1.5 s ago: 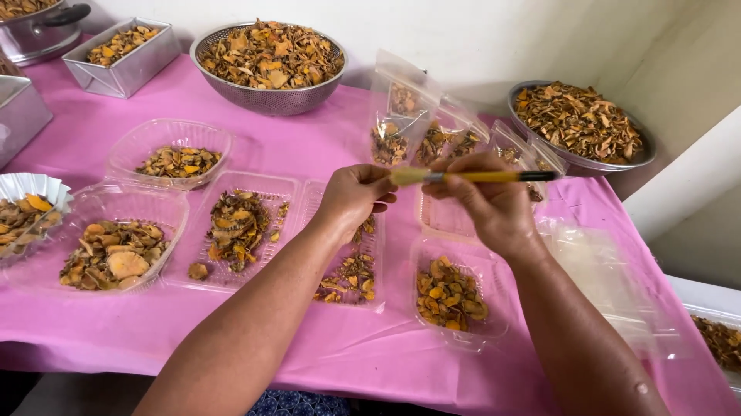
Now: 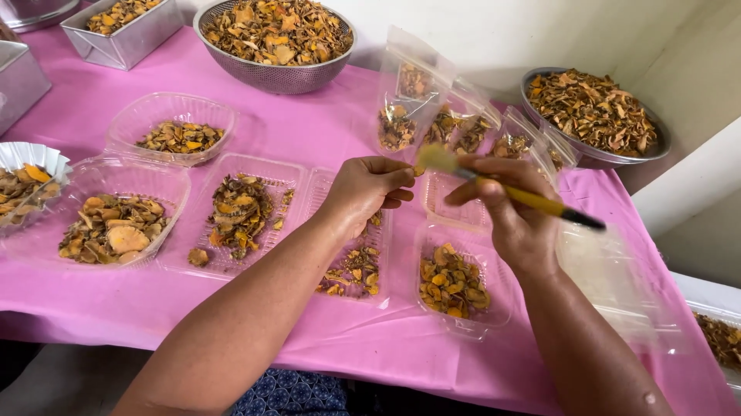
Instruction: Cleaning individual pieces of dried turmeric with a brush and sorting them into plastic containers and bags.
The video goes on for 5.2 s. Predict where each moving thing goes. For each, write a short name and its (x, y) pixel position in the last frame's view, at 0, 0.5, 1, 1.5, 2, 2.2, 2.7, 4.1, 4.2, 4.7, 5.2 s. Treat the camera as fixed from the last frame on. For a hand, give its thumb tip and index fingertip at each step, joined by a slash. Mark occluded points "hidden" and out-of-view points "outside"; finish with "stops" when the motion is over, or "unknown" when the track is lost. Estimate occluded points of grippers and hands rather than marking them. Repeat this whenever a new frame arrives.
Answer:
yellow-handled paintbrush: (509, 192) (525, 174) (552, 173) (528, 174) (516, 181) (509, 186) (479, 192) (449, 217) (445, 218) (445, 213) (492, 203)
dried turmeric piece: (417, 171) (455, 253) hidden hidden hidden hidden hidden hidden hidden hidden hidden
dried turmeric piece: hidden hidden hidden hidden hidden hidden (398, 186) (425, 196) (422, 198) (415, 189) (405, 188)
left hand: (413, 175)/(411, 169) (453, 251)/(456, 251) (359, 217)/(371, 215) (375, 210)/(377, 205) (387, 192)/(386, 190) (377, 197)/(377, 191) (402, 194)/(395, 184) (426, 211)/(427, 193) (425, 202)/(425, 192) (415, 193)/(414, 179) (406, 189)/(403, 176)
right hand: (469, 179)/(466, 162) (498, 157)/(496, 158) (526, 147)/(517, 157) (499, 159)/(494, 164) (487, 166)/(484, 168) (479, 171)/(476, 174) (465, 177)/(452, 176) (425, 203)/(425, 199) (424, 200)/(425, 197) (427, 200)/(424, 190) (467, 182)/(463, 184)

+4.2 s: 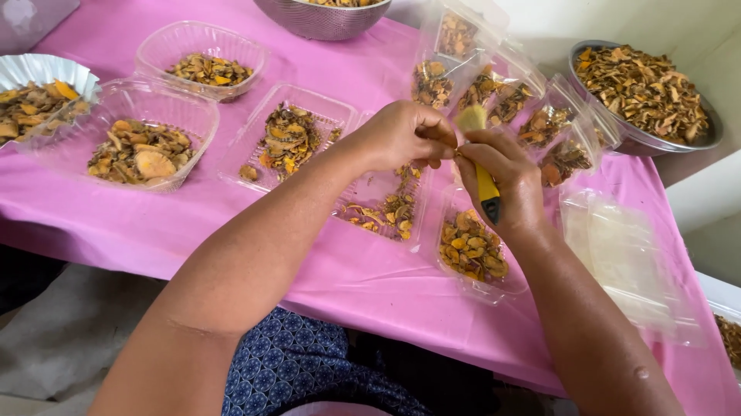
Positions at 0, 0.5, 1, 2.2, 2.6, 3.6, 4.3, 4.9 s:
yellow-handled paintbrush: (482, 169) (481, 164) (535, 156) (559, 147) (558, 148) (553, 149) (509, 150) (519, 145)
dried turmeric piece: (455, 150) (447, 143) (437, 141) hidden hidden hidden hidden hidden
left hand: (458, 154)/(458, 146) (447, 146)/(447, 133) (439, 141)/(436, 128) (391, 185)/(410, 180) (384, 215)/(393, 217) (411, 189)/(415, 186) (417, 143)/(416, 128) (418, 143)/(417, 126)
right hand: (457, 153)/(459, 149) (460, 154)/(458, 143) (507, 136)/(501, 139) (530, 129)/(527, 131) (528, 131)/(523, 132) (523, 132)/(517, 133) (505, 130)/(480, 135) (516, 132)/(495, 127)

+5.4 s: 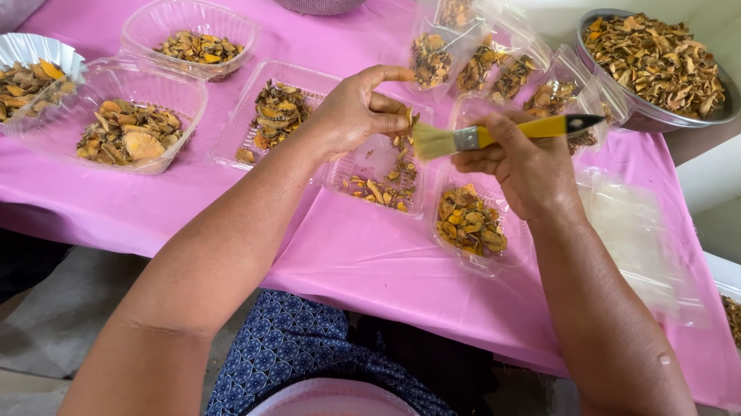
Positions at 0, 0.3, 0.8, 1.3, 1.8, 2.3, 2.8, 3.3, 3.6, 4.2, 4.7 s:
yellow-handled paintbrush: (507, 133) (513, 131) (508, 126) (591, 102) (578, 107) (569, 109) (561, 113) (526, 127) (556, 124) (482, 155) (494, 147)
dried turmeric piece: hidden hidden hidden hidden hidden hidden hidden hidden (420, 133) (445, 146) (420, 131)
left hand: (406, 125)/(414, 75) (408, 123)/(415, 73) (412, 134)/(424, 81) (473, 197)/(498, 190) (354, 175)/(375, 188) (355, 181)/(370, 189) (389, 192)/(380, 174) (402, 145)/(403, 138) (415, 139)/(413, 135) (437, 145)/(441, 141) (411, 121)/(414, 114)
right hand: (494, 114)/(478, 118) (493, 115)/(477, 120) (511, 103)/(488, 112) (588, 80)/(563, 89) (568, 86)/(543, 88) (557, 89)/(538, 93) (551, 89)/(531, 95) (511, 110)/(494, 114) (534, 104)/(513, 100) (451, 149)/(449, 140) (472, 137)/(463, 127)

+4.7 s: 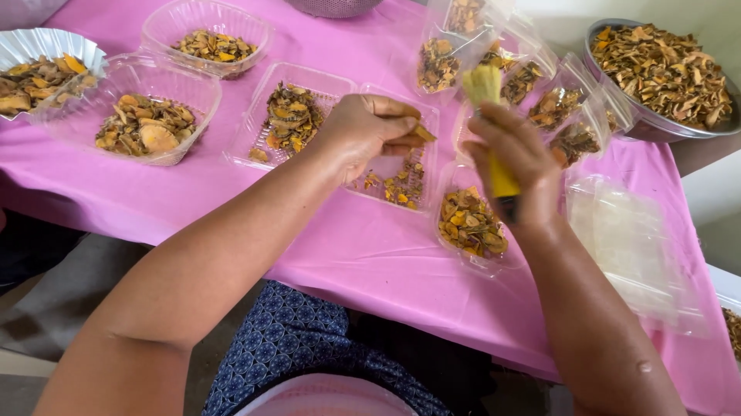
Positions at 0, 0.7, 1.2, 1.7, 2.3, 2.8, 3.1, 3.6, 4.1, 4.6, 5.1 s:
yellow-handled paintbrush: (496, 150) (540, 134) (535, 137) (506, 136) (602, 111) (569, 119) (562, 121) (537, 126) (512, 130) (498, 138) (522, 133)
dried turmeric piece: hidden hidden hidden hidden hidden hidden hidden (434, 134) (404, 135) (407, 142) (413, 138)
left hand: (416, 123)/(419, 117) (404, 128)/(416, 123) (402, 113)/(404, 116) (423, 141)/(433, 137) (470, 153)/(475, 159) (399, 129)/(405, 128) (386, 126)/(406, 133) (431, 141)/(434, 134) (402, 138)/(404, 130) (406, 144)/(411, 136) (412, 141)/(414, 132)
right hand: (474, 140)/(466, 130) (508, 117)/(498, 111) (507, 121)/(497, 117) (487, 124)/(476, 121) (574, 100)/(564, 104) (549, 106)/(537, 108) (534, 111)/(523, 112) (522, 111)/(508, 116) (493, 122)/(479, 119) (480, 132)/(463, 131) (499, 127)/(487, 131)

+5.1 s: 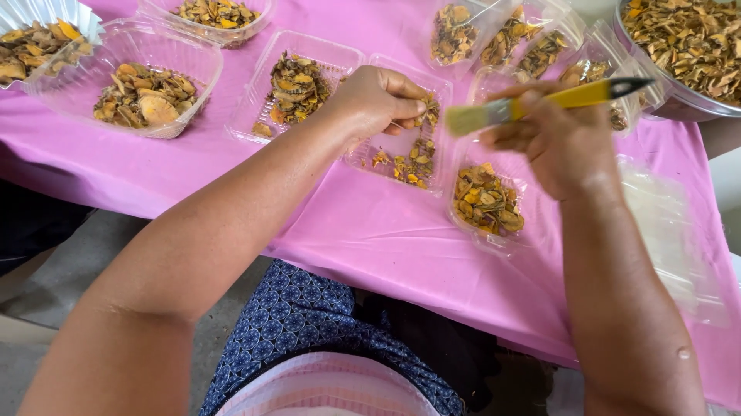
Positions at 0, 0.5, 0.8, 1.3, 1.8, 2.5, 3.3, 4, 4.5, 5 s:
yellow-handled paintbrush: (546, 103) (604, 86) (615, 84) (606, 86) (589, 91) (532, 104) (527, 108) (506, 122) (542, 103) (534, 102)
left hand: (424, 112)/(427, 104) (488, 172)/(487, 177) (458, 100)/(467, 107) (430, 103)/(442, 113) (425, 105)/(426, 107) (419, 94)/(413, 94) (416, 92)/(412, 90) (415, 101)/(420, 97) (416, 93)/(419, 86) (413, 88)/(415, 78)
right hand: (521, 97)/(507, 101) (580, 79)/(570, 77) (590, 75)/(576, 73) (579, 78)/(567, 76) (563, 84)/(549, 81) (513, 95)/(491, 92) (509, 101)/(484, 98) (489, 114)/(465, 115) (525, 95)/(498, 91) (512, 100)/(491, 94)

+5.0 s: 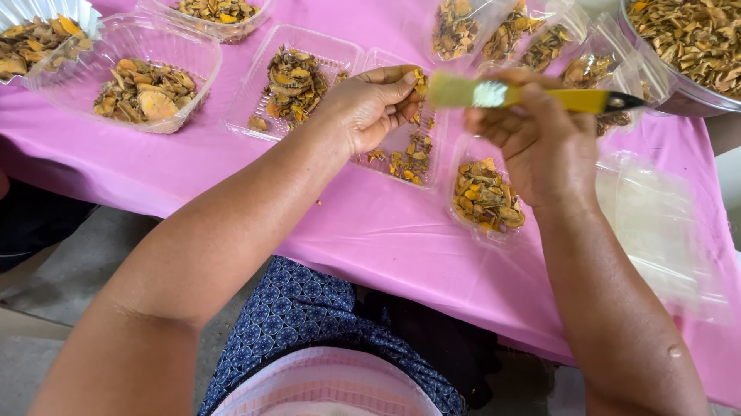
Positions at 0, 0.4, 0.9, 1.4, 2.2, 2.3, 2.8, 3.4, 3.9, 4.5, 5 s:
yellow-handled paintbrush: (535, 97) (604, 82) (602, 81) (595, 85) (602, 85) (604, 85) (594, 89) (590, 90) stops
dried turmeric piece: (419, 83) (448, 110) hidden hidden hidden hidden hidden hidden hidden hidden hidden
left hand: (414, 84)/(416, 74) (453, 100)/(460, 100) (478, 163)/(471, 159) (298, 208)/(308, 218) (481, 137)/(470, 148) (433, 106)/(452, 115) (410, 111)/(421, 116) (388, 123)/(398, 125) (409, 125)/(435, 129) (411, 117)/(418, 110) (423, 108)/(426, 109)
right hand: (513, 95)/(491, 89) (578, 75)/(561, 69) (581, 77)/(566, 70) (571, 82)/(554, 72) (580, 81)/(563, 71) (582, 82)/(564, 70) (573, 85)/(553, 74) (569, 86)/(549, 76) stops

